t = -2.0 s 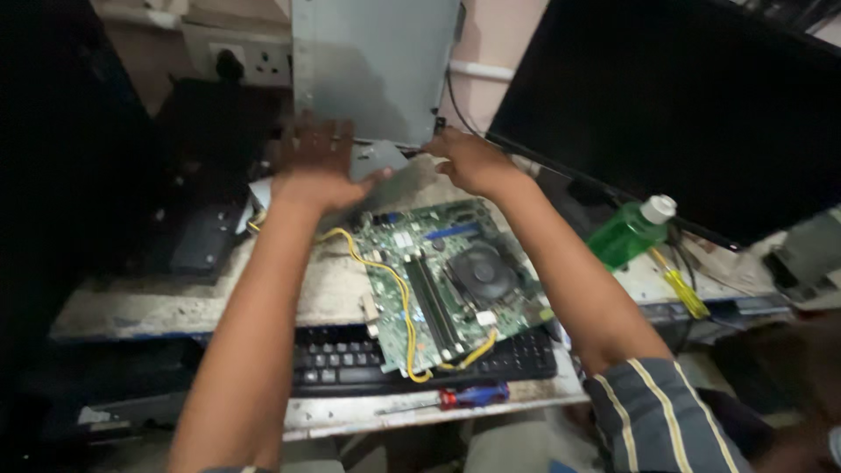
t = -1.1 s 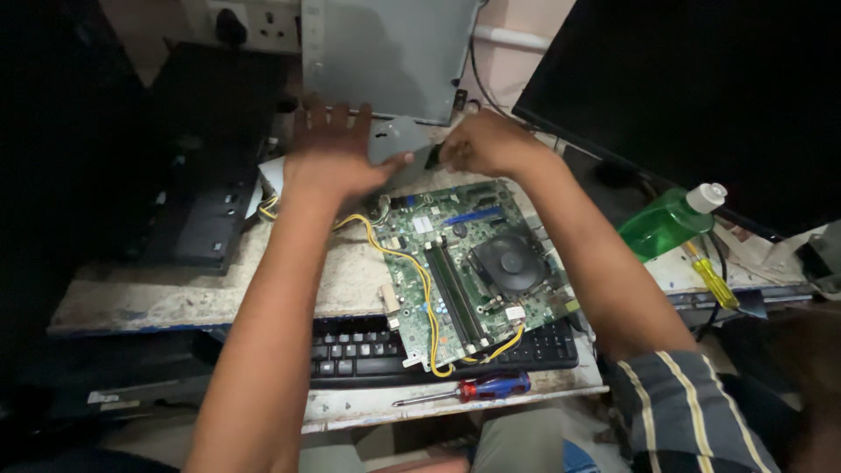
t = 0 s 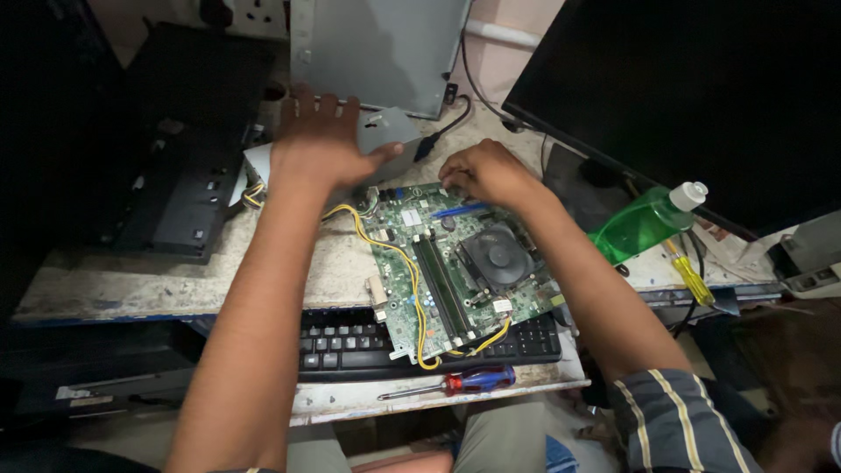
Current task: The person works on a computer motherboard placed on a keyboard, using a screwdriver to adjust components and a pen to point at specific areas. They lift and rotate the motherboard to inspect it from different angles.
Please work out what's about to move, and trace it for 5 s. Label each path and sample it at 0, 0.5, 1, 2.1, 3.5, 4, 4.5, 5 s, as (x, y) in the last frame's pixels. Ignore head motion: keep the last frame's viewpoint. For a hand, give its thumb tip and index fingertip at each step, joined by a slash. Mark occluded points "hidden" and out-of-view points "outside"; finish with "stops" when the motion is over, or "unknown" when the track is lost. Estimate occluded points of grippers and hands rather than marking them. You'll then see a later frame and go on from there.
green RAM stick: (445, 284) (445, 284) (445, 284) (445, 284) (445, 284) (448, 277) (441, 261) (439, 263)
left hand: (399, 150)/(349, 92) (400, 150)/(351, 94) (399, 149)/(350, 98) (413, 226)/(411, 207) (414, 226)/(425, 203) (418, 225)/(417, 213) (417, 221)/(416, 214) (413, 216)/(414, 209)
right hand: (449, 181)/(444, 176) (448, 182)/(442, 177) (466, 182)/(440, 168) (462, 361)/(468, 344) (452, 352)/(461, 347) (462, 323)/(481, 304) (464, 305)/(473, 297) (455, 303)/(464, 297)

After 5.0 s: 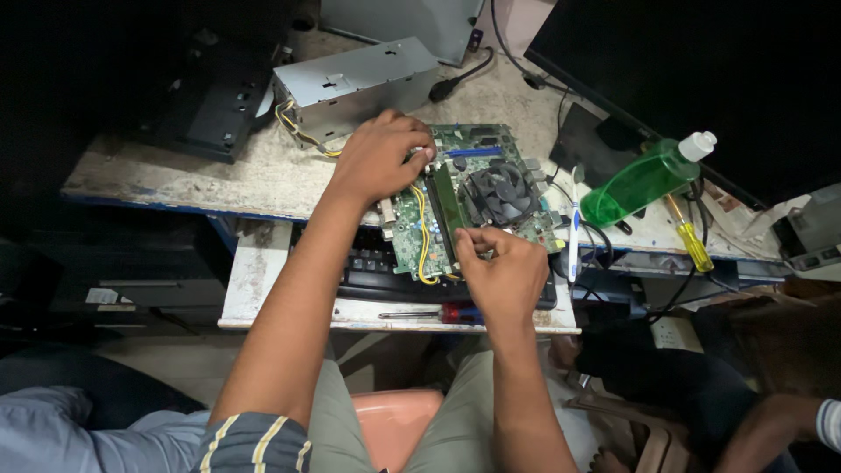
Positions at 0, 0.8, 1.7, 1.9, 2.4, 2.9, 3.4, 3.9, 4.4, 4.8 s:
grey metal power supply: (356, 89) (356, 89) (356, 89) (356, 89) (356, 89) (339, 91) (354, 83) (355, 82) stops
black power cord with plug: (443, 89) (443, 89) (443, 89) (443, 89) (443, 89) (443, 89) (438, 65) stops
left hand: (427, 154)/(428, 149) (438, 152)/(428, 148) (438, 167)/(431, 165) (441, 162)/(443, 153) (437, 164)/(429, 154) (403, 93)/(359, 51) (414, 91)/(376, 53) stops
right hand: (460, 230)/(468, 228) (454, 229)/(463, 226) (447, 230)/(448, 241) (447, 231)/(448, 244) (431, 248)/(445, 220) (479, 137)/(471, 124) (440, 82)/(433, 63) (436, 94)/(427, 76) (436, 83)/(421, 62) (431, 86)/(418, 70)

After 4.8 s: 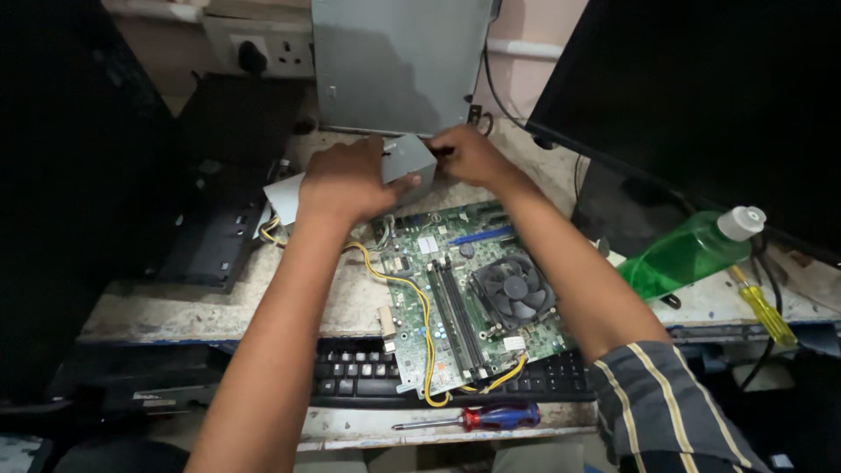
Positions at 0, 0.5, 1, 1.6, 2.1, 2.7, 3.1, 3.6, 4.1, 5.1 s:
screwdriver with red and blue handle: (472, 419) (472, 419) (472, 419) (472, 419) (472, 419) (472, 419) (473, 422) (519, 412) (520, 434) (526, 446)
left hand: (414, 183)/(371, 151) (415, 183)/(373, 148) (414, 184)/(373, 150) (414, 184)/(374, 143) (405, 178)/(364, 135) (391, 383)/(377, 352) (413, 417)/(396, 362) (392, 374)/(369, 327) (408, 382)/(382, 337) (406, 388)/(380, 345)
right hand: (438, 165)/(422, 152) (435, 163)/(419, 147) (443, 157)/(429, 145) (443, 159)/(431, 152) (462, 161)/(442, 106) (494, 444)/(506, 409) (492, 456)/(501, 413) (538, 446)/(552, 420) (531, 466)/(553, 441) (535, 464)/(558, 443)

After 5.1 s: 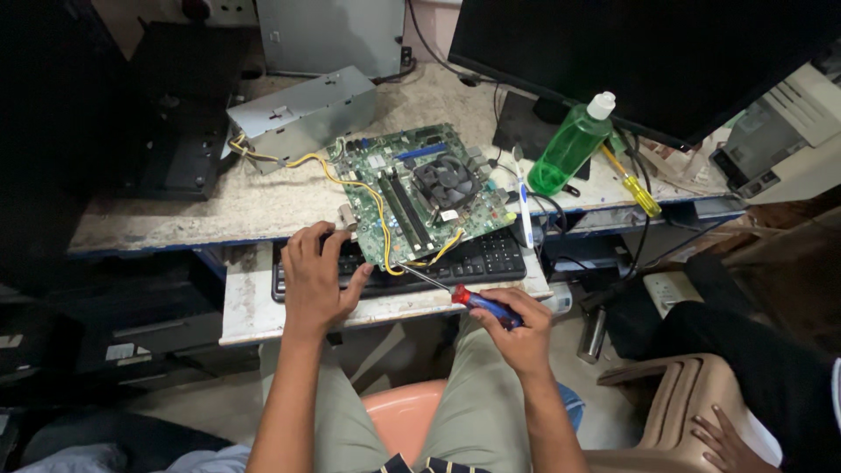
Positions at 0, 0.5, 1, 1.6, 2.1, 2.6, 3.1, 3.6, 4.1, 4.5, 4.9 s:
screwdriver with red and blue handle: (463, 296) (464, 298) (435, 289) (439, 301) stops
left hand: (370, 267)/(345, 235) (370, 267)/(347, 234) (359, 274)/(344, 256) (361, 273)/(351, 271) (362, 271)/(352, 270) (361, 265)/(343, 257) (360, 269)/(337, 259) (366, 273)/(327, 254) (363, 283)/(330, 253) (357, 250)/(341, 232) (360, 197)/(351, 179)
right hand: (472, 311)/(486, 292) (478, 318)/(490, 298) (450, 300)/(457, 270) (441, 295)/(456, 273) (439, 292)/(458, 267) (439, 285)/(457, 263) (442, 289)/(458, 265) (447, 285)/(459, 266) (446, 274)/(464, 268) (496, 228)/(495, 232) (510, 182)/(512, 157)

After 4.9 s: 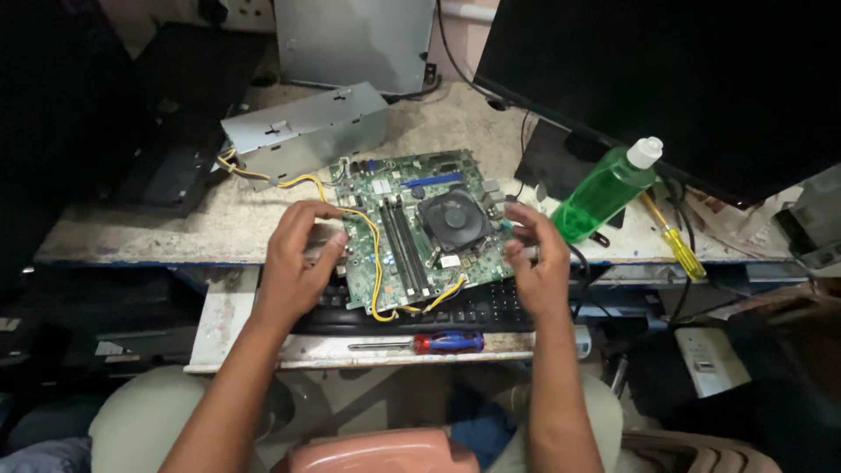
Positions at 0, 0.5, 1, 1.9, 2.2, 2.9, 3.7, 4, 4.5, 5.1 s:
white and blue toothbrush: (541, 266) (544, 281) (548, 295) (513, 266) (569, 266) (546, 278) (536, 266) (542, 261) (561, 258) (545, 268)
left hand: (343, 237)/(337, 217) (323, 225)/(332, 221) (326, 232)/(332, 232) (332, 238)/(333, 235) (337, 241)/(335, 236) (341, 242)/(337, 237) (349, 259)/(337, 237) (345, 269)/(342, 234) stops
right hand: (508, 236)/(516, 207) (548, 252)/(529, 215) (578, 260)/(580, 277) (519, 270)/(518, 261) (572, 265)/(569, 263) (538, 273)/(539, 275) (544, 265)/(546, 268) (550, 261)/(550, 266) (542, 260)/(544, 262) (530, 261)/(533, 268)

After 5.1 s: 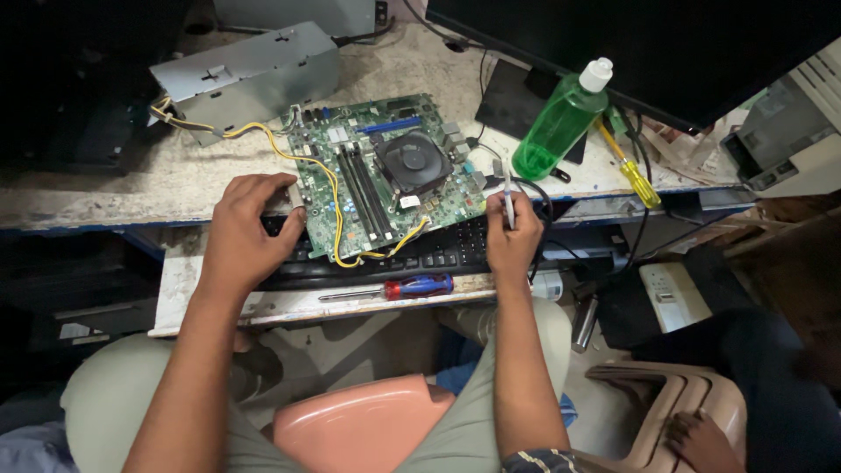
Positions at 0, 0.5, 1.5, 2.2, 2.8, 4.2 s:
white and blue toothbrush: (509, 201) (518, 203) (517, 210) (514, 214) (508, 221) (506, 228)
left hand: (299, 215)/(289, 180) (299, 216)/(290, 182) (283, 225)/(289, 186) stops
right hand: (493, 195)/(496, 202) (501, 205)/(497, 203) (499, 207)/(497, 204) (496, 209)/(497, 205) (492, 209)/(508, 212) (491, 209)/(497, 226)

